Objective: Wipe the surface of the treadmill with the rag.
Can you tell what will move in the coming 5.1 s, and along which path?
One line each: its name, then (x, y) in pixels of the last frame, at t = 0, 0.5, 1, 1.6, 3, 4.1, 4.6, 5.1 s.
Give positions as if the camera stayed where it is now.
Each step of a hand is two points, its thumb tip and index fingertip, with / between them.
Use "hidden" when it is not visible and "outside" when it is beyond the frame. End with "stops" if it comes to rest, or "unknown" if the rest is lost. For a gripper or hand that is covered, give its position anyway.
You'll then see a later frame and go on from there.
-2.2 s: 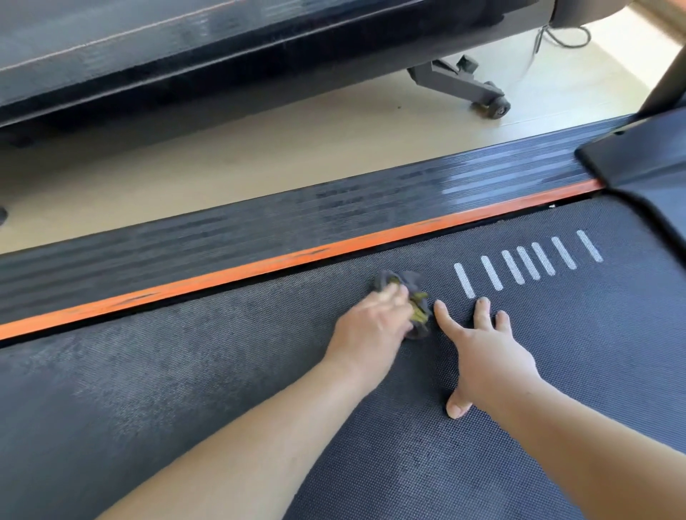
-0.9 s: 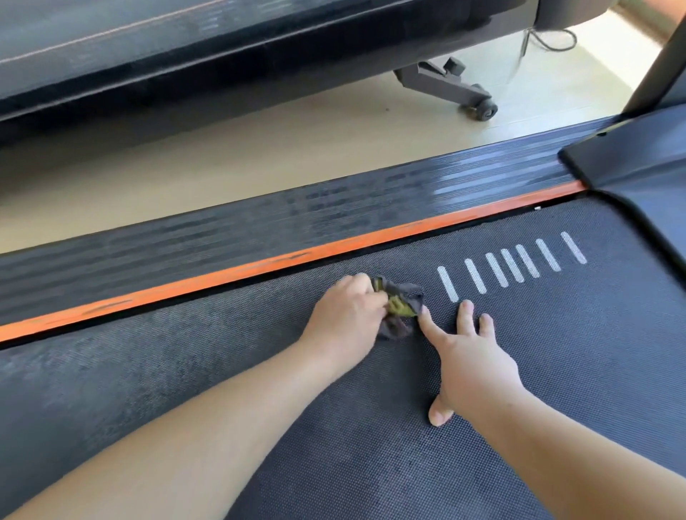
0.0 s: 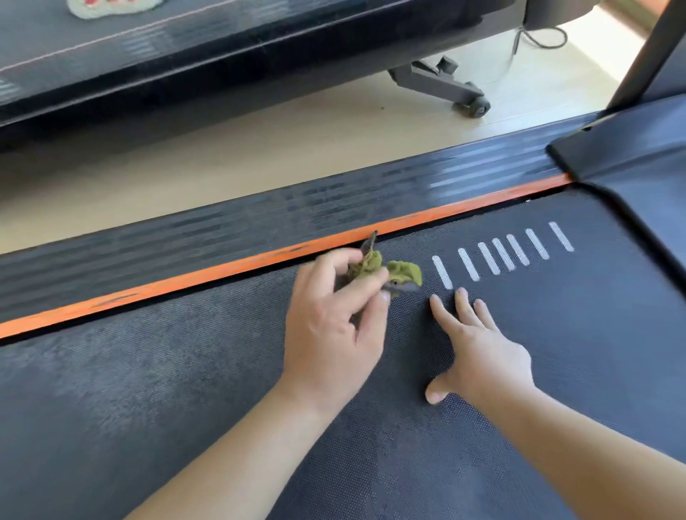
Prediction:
green and gray rag: (379, 270) (409, 374) (425, 347) (389, 299) (385, 363) (337, 358) (276, 312) (321, 358)
left hand: (377, 292)/(382, 276) (425, 391)/(417, 328) (425, 367)/(431, 327) (390, 316)/(387, 279) (373, 387)/(371, 347) (343, 389)/(349, 346) (290, 333)/(281, 299) (330, 395)/(335, 353)
right hand: (426, 396)/(428, 285) (442, 399)/(450, 314) (440, 399)/(449, 315) (441, 397)/(450, 315) (411, 403)/(416, 303) (372, 403)/(374, 304) stops

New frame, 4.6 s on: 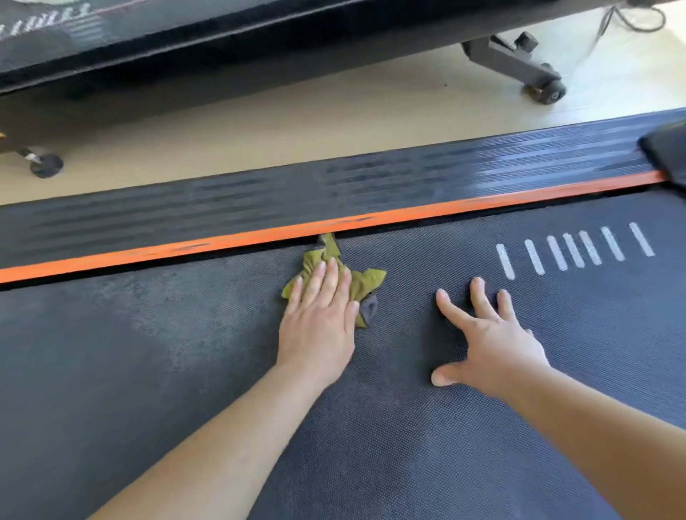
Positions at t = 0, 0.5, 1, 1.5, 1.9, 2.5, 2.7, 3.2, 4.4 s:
green and gray rag: (338, 279) (378, 328) (368, 274) (377, 267) (425, 282) (425, 249) (445, 275) (466, 423) (471, 414)
left hand: (351, 300)/(342, 267) (386, 364)/(391, 326) (372, 284)/(370, 251) (409, 300)/(406, 264) (433, 309)/(441, 275) (426, 278)/(428, 235) (446, 306)/(443, 286) (442, 457)/(467, 430) (461, 460)/(476, 414)
right hand: (425, 379)/(436, 285) (427, 379)/(438, 283) (428, 381)/(439, 280) (429, 377)/(442, 278) (429, 378)/(443, 277) (489, 396)/(501, 295) (489, 396)/(502, 293) (495, 453)/(520, 366) (511, 482)/(542, 379)

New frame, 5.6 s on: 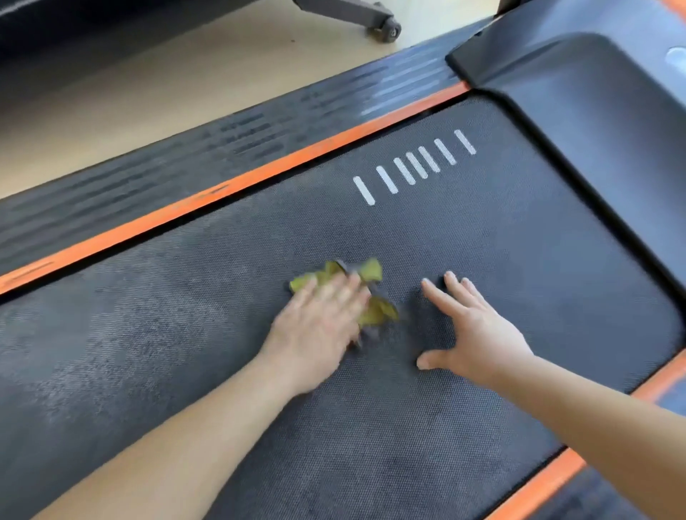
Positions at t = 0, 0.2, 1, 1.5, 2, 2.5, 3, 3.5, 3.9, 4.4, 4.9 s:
green and gray rag: (353, 294) (394, 326) (420, 341) (420, 361) (397, 326) (434, 370) (457, 363) (521, 397) (533, 393) (497, 404) (422, 428)
left hand: (349, 320)/(356, 285) (402, 365)/(410, 327) (413, 384)/(427, 346) (410, 402)/(423, 367) (412, 362)/(410, 324) (421, 397)/(446, 363) (455, 394)/(474, 356) (527, 448)/(547, 411) (526, 427)/(549, 403) (492, 441)/(520, 417) (397, 464)/(429, 443)
right hand: (413, 363)/(424, 273) (421, 357)/(441, 280) (460, 384)/(480, 301) (465, 392)/(485, 317) (471, 413)/(481, 341) (467, 412)/(494, 338) (502, 495)/(555, 445) outside/(571, 449) outside/(567, 447) outside/(572, 454) outside/(494, 464)

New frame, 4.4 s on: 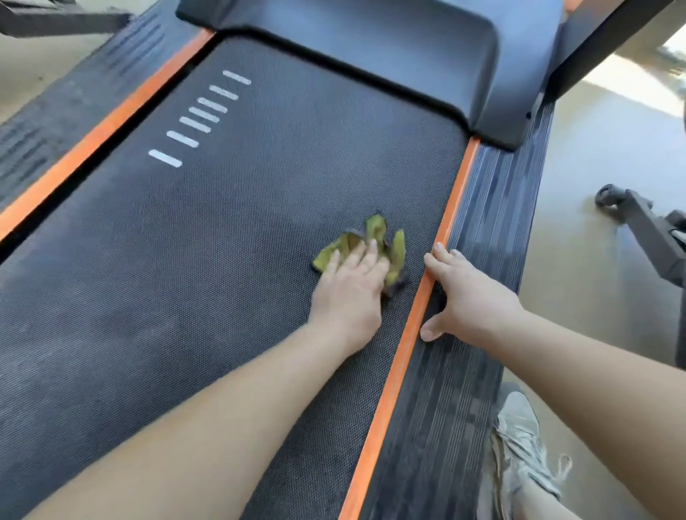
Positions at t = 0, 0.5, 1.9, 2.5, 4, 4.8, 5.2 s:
green and gray rag: (366, 252) (320, 306) (67, 320) (149, 291) outside outside (3, 290)
left hand: (376, 279)/(387, 251) (317, 347)/(335, 315) (85, 350)/(82, 297) (133, 312)/(152, 269) outside outside (27, 306)/(49, 296)
right hand: (420, 336)/(426, 246) (372, 394)/(379, 290) (191, 392)/(198, 287) (181, 328)/(189, 264) (95, 405)/(60, 281) (89, 409)/(52, 283) (90, 409)/(50, 285)

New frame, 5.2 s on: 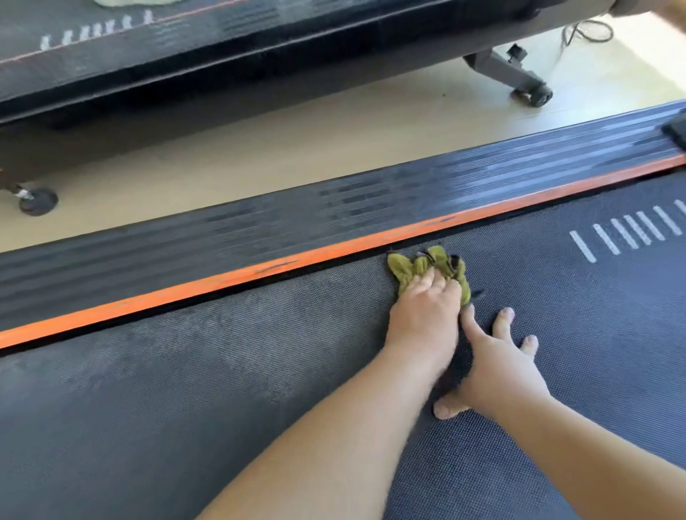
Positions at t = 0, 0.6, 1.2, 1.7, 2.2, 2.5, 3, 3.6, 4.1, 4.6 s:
green and gray rag: (431, 271) (441, 258) (383, 262) (340, 286) (388, 293) (400, 261) (385, 297) (400, 336) (319, 294) (340, 328)
left hand: (447, 300)/(444, 294) (454, 291)/(458, 285) (398, 284)/(404, 273) (347, 326)/(351, 309) (373, 329)/(393, 308) (403, 269)/(413, 258) (383, 317)/(396, 304) (371, 350)/(393, 337) (322, 322)/(334, 301) (353, 364)/(366, 353)
right hand: (435, 418)/(464, 294) (437, 417)/(463, 297) (436, 416)/(466, 293) (433, 418)/(466, 296) (435, 415)/(467, 293) (435, 416)/(466, 294) (434, 417)/(469, 295) (435, 407)/(467, 327) stops

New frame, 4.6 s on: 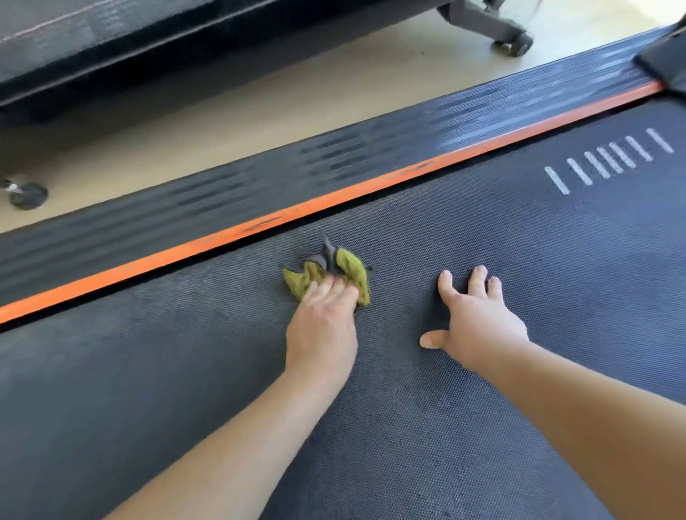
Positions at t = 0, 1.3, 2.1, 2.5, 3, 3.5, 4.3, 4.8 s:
green and gray rag: (329, 273) (376, 315) (376, 339) (319, 310) (338, 313) (321, 286) (272, 266) (303, 287)
left hand: (343, 304)/(355, 295) (350, 339)/(369, 319) (349, 362)/(369, 342) (301, 336)/(319, 313) (360, 346)/(357, 308) (339, 316)/(331, 279) (276, 297)/(278, 271) (291, 311)/(295, 288)
right hand: (417, 336)/(445, 265) (423, 384)/(439, 302) (426, 386)/(438, 301) (406, 393)/(406, 296) (370, 349)/(388, 270) (375, 356)/(386, 278) (378, 355)/(389, 273) (375, 353)/(387, 271)

